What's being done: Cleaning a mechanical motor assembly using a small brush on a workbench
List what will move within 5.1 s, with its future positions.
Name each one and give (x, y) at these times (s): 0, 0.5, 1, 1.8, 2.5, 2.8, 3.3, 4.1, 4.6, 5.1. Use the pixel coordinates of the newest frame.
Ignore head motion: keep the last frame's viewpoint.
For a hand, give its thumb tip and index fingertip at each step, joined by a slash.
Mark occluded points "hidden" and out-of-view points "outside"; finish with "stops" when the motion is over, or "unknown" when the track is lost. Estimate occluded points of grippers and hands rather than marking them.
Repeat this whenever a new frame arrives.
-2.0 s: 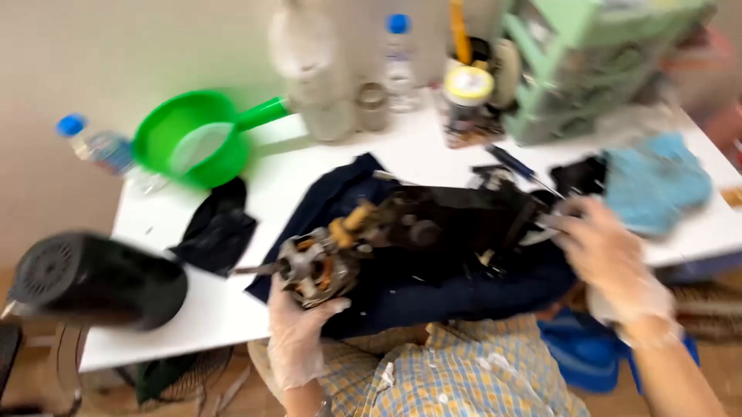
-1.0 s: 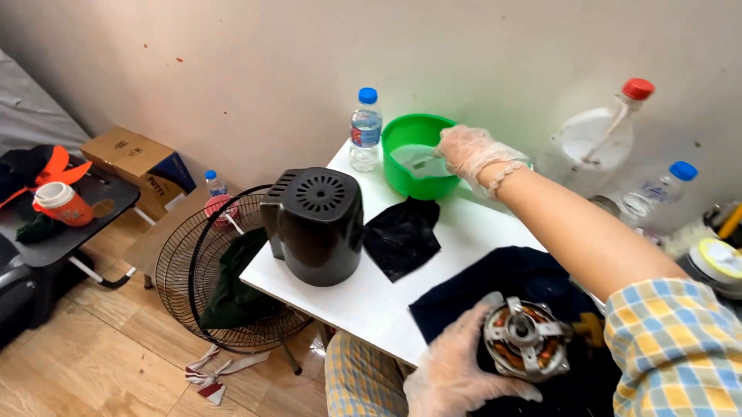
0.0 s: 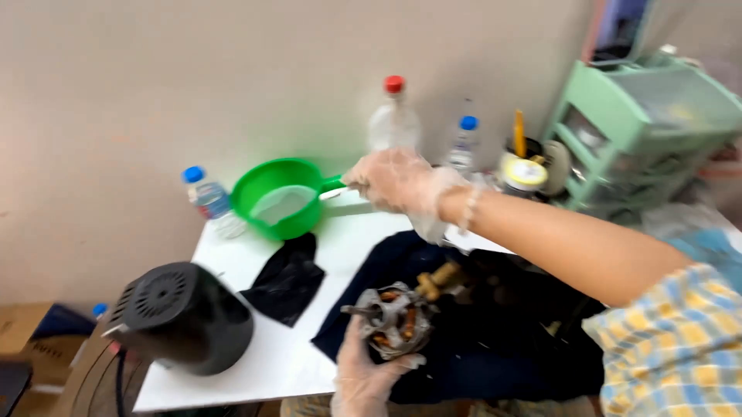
white toothbrush: (341, 191) (603, 351) (599, 369) (625, 371) (621, 352) (599, 355) (623, 332) (601, 341) (643, 321) (608, 341)
fan motor assembly with black bracket: (470, 295) (469, 292) (462, 295) (450, 293) (455, 292) (455, 291) (457, 290) stops
left hand: (422, 360)/(374, 295) (413, 354)/(367, 297) (407, 359)/(363, 297) (398, 357)/(357, 297) (402, 357)/(358, 298) (401, 358)/(355, 298) (405, 358)/(360, 298) (405, 357)/(368, 297) (408, 356)/(356, 295) (409, 357)/(360, 297)
right hand: (369, 190)/(369, 195) (613, 375)/(599, 329) (620, 388)/(584, 345) (617, 352)/(616, 367) (596, 339)/(594, 337) (577, 348)/(573, 348) (598, 326)/(594, 319) (581, 341)/(574, 341) (616, 315)/(609, 304) (587, 342)/(576, 336)

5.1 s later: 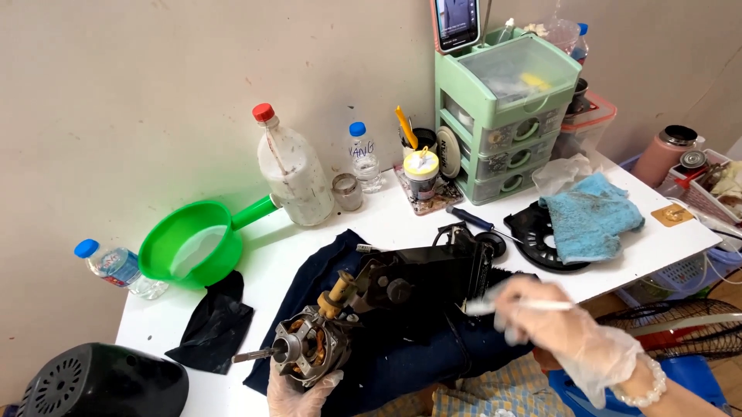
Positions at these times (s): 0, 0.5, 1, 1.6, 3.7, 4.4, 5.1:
white toothbrush: (518, 306) (551, 285) (550, 318) (539, 263) (377, 156) (516, 275) (525, 283)
right hand: (501, 312)/(492, 308) (520, 285)/(514, 282) (522, 318)/(511, 312) (519, 271)/(509, 266) (372, 146)/(369, 161) (506, 265)/(500, 277) (507, 290)/(502, 294)

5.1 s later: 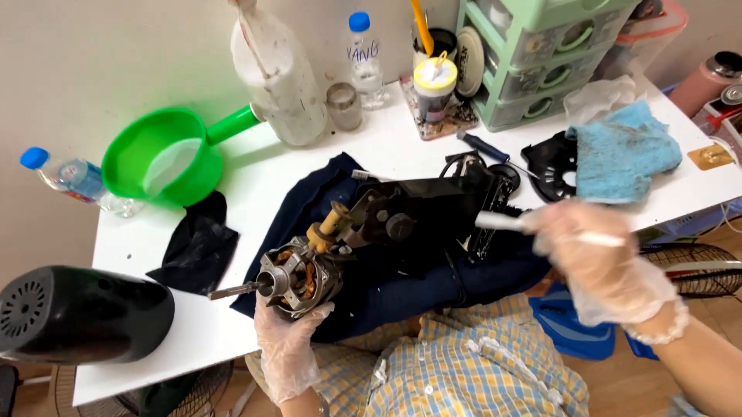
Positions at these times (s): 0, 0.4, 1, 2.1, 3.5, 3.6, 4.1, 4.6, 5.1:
white toothbrush: (550, 231) (550, 249) (531, 265) (502, 255) (512, 245) (505, 250) (507, 251) (515, 242) (508, 253)
right hand: (527, 237)/(520, 240) (537, 237)/(524, 245) (526, 250)/(515, 258) (491, 240)/(501, 265) (493, 234)/(527, 260) (490, 237)/(520, 263) (491, 235)/(494, 259) (493, 234)/(508, 262) (495, 238)/(500, 261)

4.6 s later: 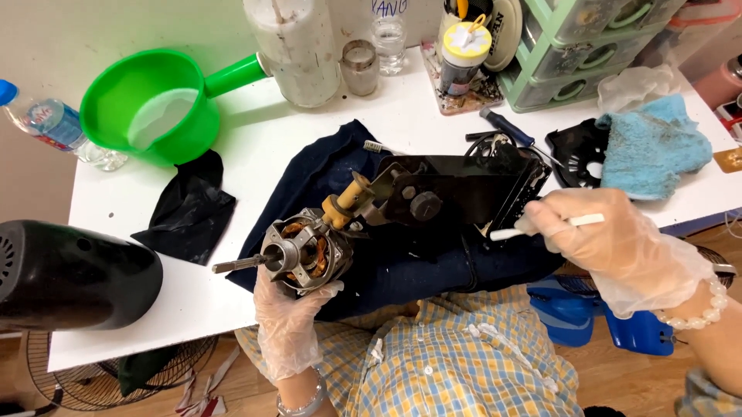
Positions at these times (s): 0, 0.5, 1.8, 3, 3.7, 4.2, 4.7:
white toothbrush: (547, 226) (538, 236) (543, 238) (595, 191) (619, 159) (638, 149) (577, 113)
right hand: (525, 215)/(536, 246) (527, 219)/(526, 244) (535, 220)/(530, 243) (581, 197)/(560, 193) (609, 140)/(584, 165) (611, 126)/(596, 155) (563, 92)/(566, 119)

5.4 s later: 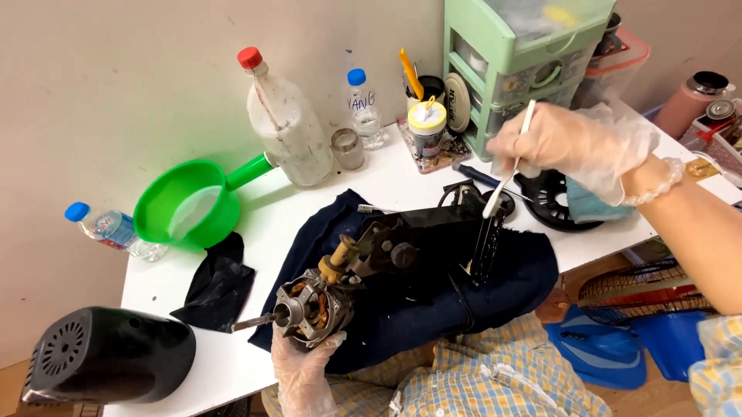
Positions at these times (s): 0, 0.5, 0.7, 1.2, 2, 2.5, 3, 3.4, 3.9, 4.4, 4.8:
white toothbrush: (511, 160) (515, 150) (518, 152) (543, 122) (538, 256) (541, 266) (538, 267) (542, 260) (535, 255) (535, 252) (541, 261)
fan motor assembly with black bracket: (388, 258) (386, 255) (387, 257) (386, 253) (386, 253) (384, 254) (379, 256) stops
left hand: (341, 333)/(292, 292) (345, 330)/(293, 291) (344, 332)/(293, 291) (345, 331)/(295, 290) (343, 333)/(289, 289) (344, 331)/(287, 290) (292, 317)/(300, 290) (331, 333)/(285, 295) (273, 311)/(300, 289) (301, 329)/(296, 289) (278, 313)/(303, 290)
right hand: (488, 147)/(502, 174) (487, 144)/(500, 168) (493, 143)/(504, 167) (522, 106)/(522, 139) (544, 261)/(535, 255) (547, 278)/(537, 263) (532, 274)/(534, 263) (534, 268)/(537, 257) (529, 265)/(532, 252) (529, 259)/(532, 250) (532, 267)/(539, 257)

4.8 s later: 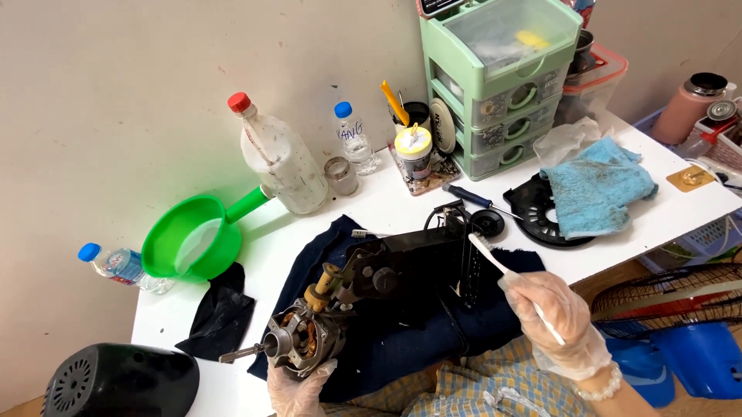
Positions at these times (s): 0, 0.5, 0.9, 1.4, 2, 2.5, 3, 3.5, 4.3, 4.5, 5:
white toothbrush: (517, 286) (542, 293) (532, 286) (525, 279) (538, 286) (546, 287) (542, 285) (547, 280) (545, 276) (526, 278) (543, 295)
left hand: (274, 344)/(300, 320) (293, 351)/(293, 322) (330, 363)/(284, 324) (328, 362)/(281, 322) (329, 361)/(276, 323) (328, 362)/(281, 324) stops
right hand: (509, 293)/(515, 283) (535, 303)/(535, 292) (526, 292)/(528, 288) (520, 285)/(520, 280) (531, 289)/(532, 289) (538, 291)/(539, 286) (534, 287)/(534, 284) (539, 282)/(543, 278) (537, 281)/(537, 279) (520, 287)/(517, 276) (538, 297)/(526, 293)

